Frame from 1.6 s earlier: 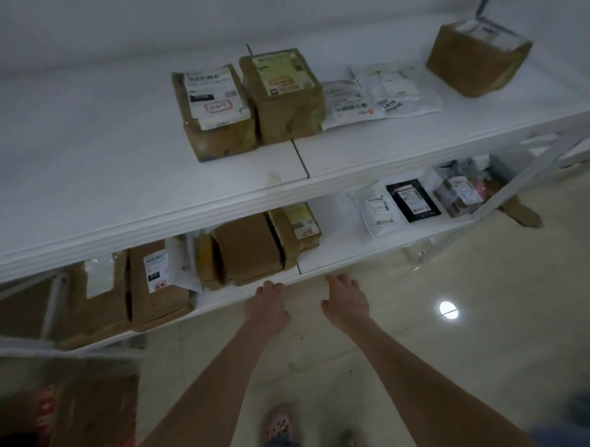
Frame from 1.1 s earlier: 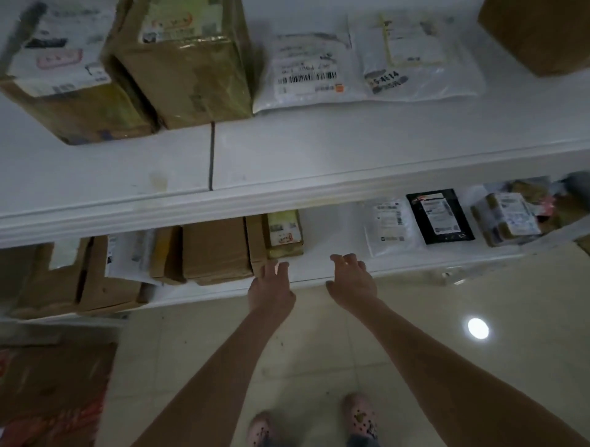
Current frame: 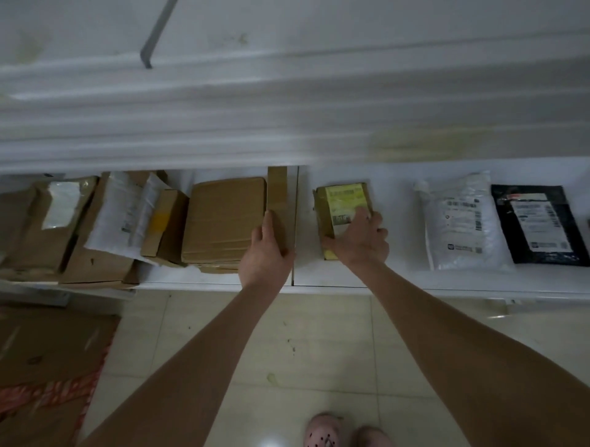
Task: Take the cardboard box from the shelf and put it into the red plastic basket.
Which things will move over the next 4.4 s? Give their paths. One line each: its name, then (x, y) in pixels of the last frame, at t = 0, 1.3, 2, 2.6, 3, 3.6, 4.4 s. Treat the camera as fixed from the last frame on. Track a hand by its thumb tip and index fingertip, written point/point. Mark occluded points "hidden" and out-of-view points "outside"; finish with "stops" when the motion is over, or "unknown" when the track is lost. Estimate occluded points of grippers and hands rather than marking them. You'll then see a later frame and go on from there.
small cardboard box with yellow label: (344, 216) (400, 215) (408, 222) stops
flat cardboard box with blue-and-white label: (277, 212) (330, 227) (324, 227) (332, 250) (349, 259) (258, 323) outside
left hand: (293, 245)/(266, 207) (389, 251)/(385, 225) (320, 261)/(297, 237) (305, 288)/(290, 278) (307, 314)/(300, 288) (215, 396)/(206, 354) outside
right hand: (319, 241)/(359, 213) (435, 252)/(429, 235) (337, 275)/(346, 248) (355, 295)/(357, 275) (387, 315)/(379, 293) (323, 374)/(311, 341) outside

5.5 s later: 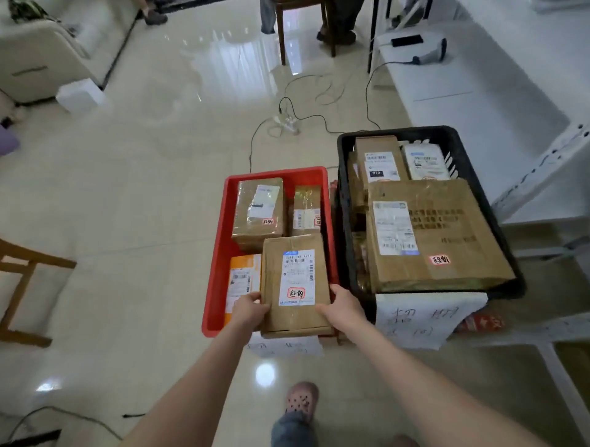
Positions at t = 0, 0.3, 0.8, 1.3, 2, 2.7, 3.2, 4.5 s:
left hand: (268, 306)/(264, 294) (271, 299)/(271, 296) (280, 296)/(279, 288) (319, 346)/(333, 322) outside outside outside outside
right hand: (312, 302)/(319, 288) (306, 295)/(312, 289) (309, 301)/(318, 286) (364, 369)/(373, 343) outside outside outside outside

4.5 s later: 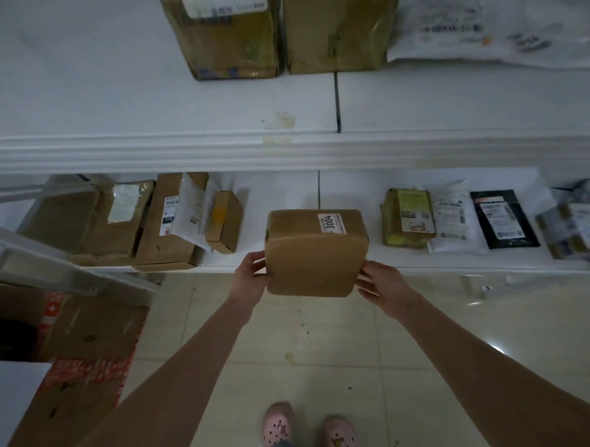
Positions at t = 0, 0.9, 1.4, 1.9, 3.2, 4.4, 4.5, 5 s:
square cardboard box: (315, 252) (297, 274) (289, 305) (300, 258) (174, 339) outside outside outside
left hand: (268, 283)/(272, 258) (261, 279)/(250, 255) (255, 285)/(257, 291) (285, 288)/(280, 291) (135, 385)/(126, 334) outside outside outside
right hand: (357, 265)/(353, 266) (328, 283)/(333, 263) (338, 277)/(345, 259) (313, 290)/(326, 279) (230, 328)/(229, 294) outside outside outside

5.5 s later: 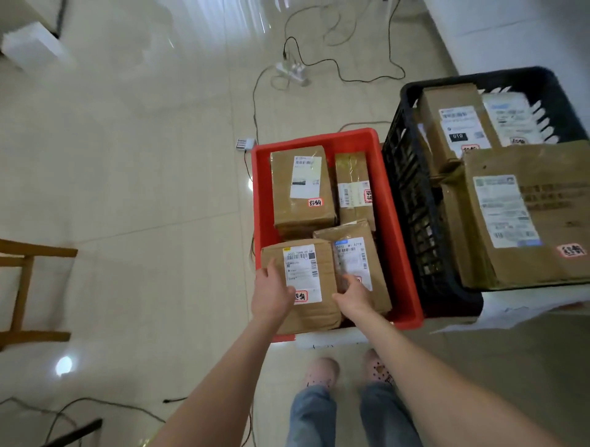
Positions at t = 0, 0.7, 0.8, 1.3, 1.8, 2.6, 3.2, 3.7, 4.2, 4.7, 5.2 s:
square cardboard box: (301, 286) (296, 271) stops
left hand: (287, 288)/(273, 260) (431, 322)/(454, 289) (476, 349)/(501, 318) outside outside outside outside outside outside outside outside
right hand: (332, 293)/(339, 276) (467, 340)/(490, 316) (520, 383)/(548, 358) outside outside outside outside outside outside outside outside

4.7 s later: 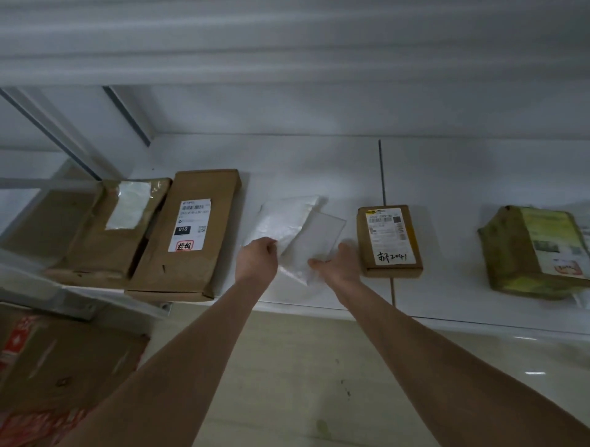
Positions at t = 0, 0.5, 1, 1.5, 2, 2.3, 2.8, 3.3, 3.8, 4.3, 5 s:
white padded mailer: (280, 226) (297, 221) (281, 246) (292, 242) (297, 241) stops
thin gray-white plastic mailer: (313, 244) (375, 226) (337, 248) (362, 238) stops
long cardboard box with 010 label: (186, 234) (186, 234) (186, 234) (186, 234) (186, 234) (188, 230) (192, 261) (178, 291) (186, 334) (19, 416) hidden
left hand: (268, 243)/(274, 243) (259, 236)/(272, 230) (269, 285)/(290, 248) (277, 282)/(295, 246) (205, 303)/(195, 264) (124, 300)/(120, 276) (135, 298)/(127, 284) (102, 323)/(118, 301) (88, 392)/(108, 342) outside unknown
right hand: (309, 259)/(326, 252) (395, 233)/(394, 219) (330, 297)/(314, 272) (344, 278)/(343, 243) (238, 285)/(266, 249) (178, 277)/(216, 269) (187, 327)/(196, 326) (187, 374)/(210, 340) (200, 381)/(211, 339) outside unknown

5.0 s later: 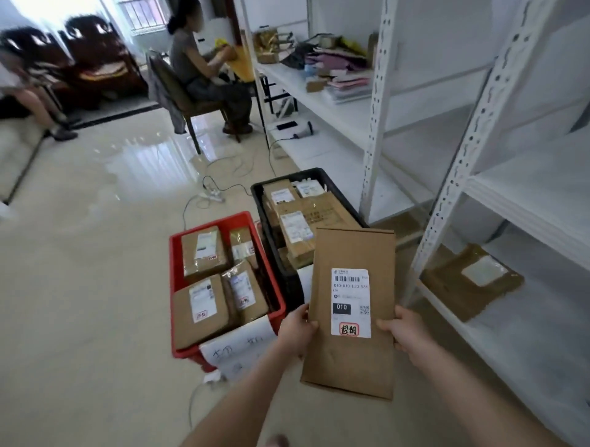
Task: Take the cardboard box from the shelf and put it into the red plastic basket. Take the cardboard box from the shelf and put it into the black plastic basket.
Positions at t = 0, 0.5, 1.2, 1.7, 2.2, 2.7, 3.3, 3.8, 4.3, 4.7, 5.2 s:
long cardboard box with 010 label: (350, 311) (237, 268) (231, 240) (231, 239) (227, 235) (227, 235) hidden hidden hidden hidden hidden
taped cardboard box with blank white label: (471, 281) (471, 281) (471, 281) (471, 281) (471, 281) (471, 281) (471, 281) (471, 281) (468, 281) (463, 284) (462, 294)
left hand: (313, 323)/(312, 303) (208, 281)/(207, 275) (215, 248)/(210, 249) (220, 252)/(212, 243) (226, 237)/(228, 215) (308, 236)/(321, 216) (469, 303)/(495, 281) (462, 304)/(476, 288) (449, 283)/(454, 268) (461, 294)/(457, 276) (452, 287)/(443, 274)
right hand: (379, 326)/(376, 315) (254, 268)/(254, 260) (223, 268)/(233, 246) (233, 272)/(234, 248) (249, 236)/(251, 219) (332, 245)/(347, 227) (516, 329)/(539, 306) (492, 330)/(512, 316) (467, 304)/(486, 303) (467, 305)/(482, 313) (470, 311)/(479, 315)

